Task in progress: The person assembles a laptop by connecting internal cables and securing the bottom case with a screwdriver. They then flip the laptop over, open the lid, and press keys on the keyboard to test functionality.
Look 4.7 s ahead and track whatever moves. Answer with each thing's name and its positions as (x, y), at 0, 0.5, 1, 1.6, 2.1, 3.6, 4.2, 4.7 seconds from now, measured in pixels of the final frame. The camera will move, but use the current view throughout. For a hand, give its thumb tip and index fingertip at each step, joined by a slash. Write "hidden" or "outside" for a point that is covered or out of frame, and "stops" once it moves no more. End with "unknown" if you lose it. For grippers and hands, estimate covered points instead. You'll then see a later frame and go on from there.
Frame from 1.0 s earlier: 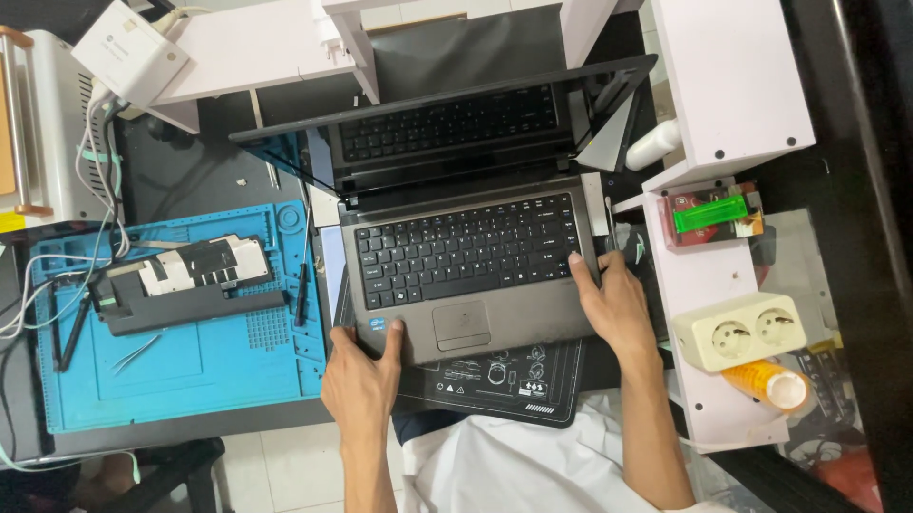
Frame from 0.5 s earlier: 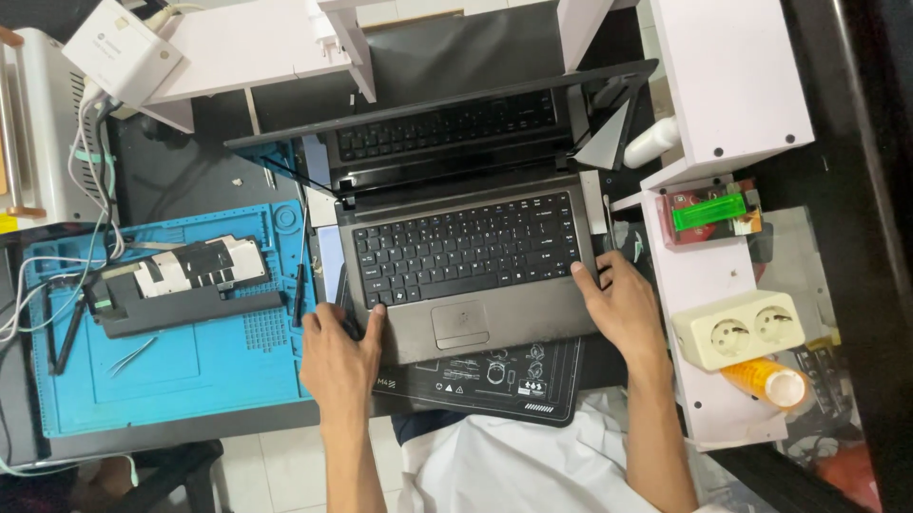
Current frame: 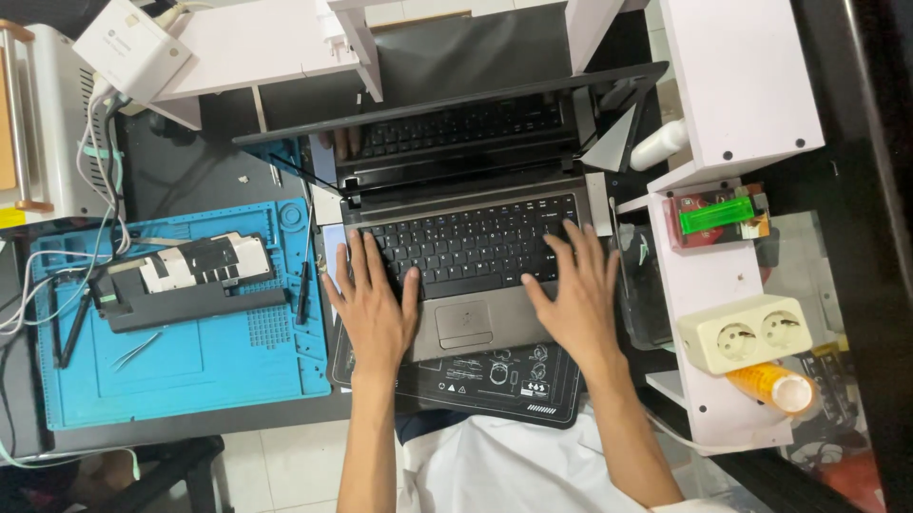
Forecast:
black laptop cover panel with silver-white foil: (185, 268) (185, 268) (185, 268) (185, 268) (185, 268) (150, 281) (148, 275) (143, 281)
left hand: (414, 270)/(366, 237) (423, 261)/(384, 224) (421, 258)/(388, 223) (421, 263)/(386, 222) (406, 264)/(387, 234) (221, 291)/(220, 275) (246, 272)/(232, 256) (335, 282)/(320, 257)
right hand: (528, 278)/(551, 236) (469, 266)/(482, 213) (463, 256)/(476, 209) (452, 266)/(455, 217) (437, 276)/(439, 222) (435, 272)/(439, 220) (409, 286)/(404, 235) (378, 295)/(366, 246)

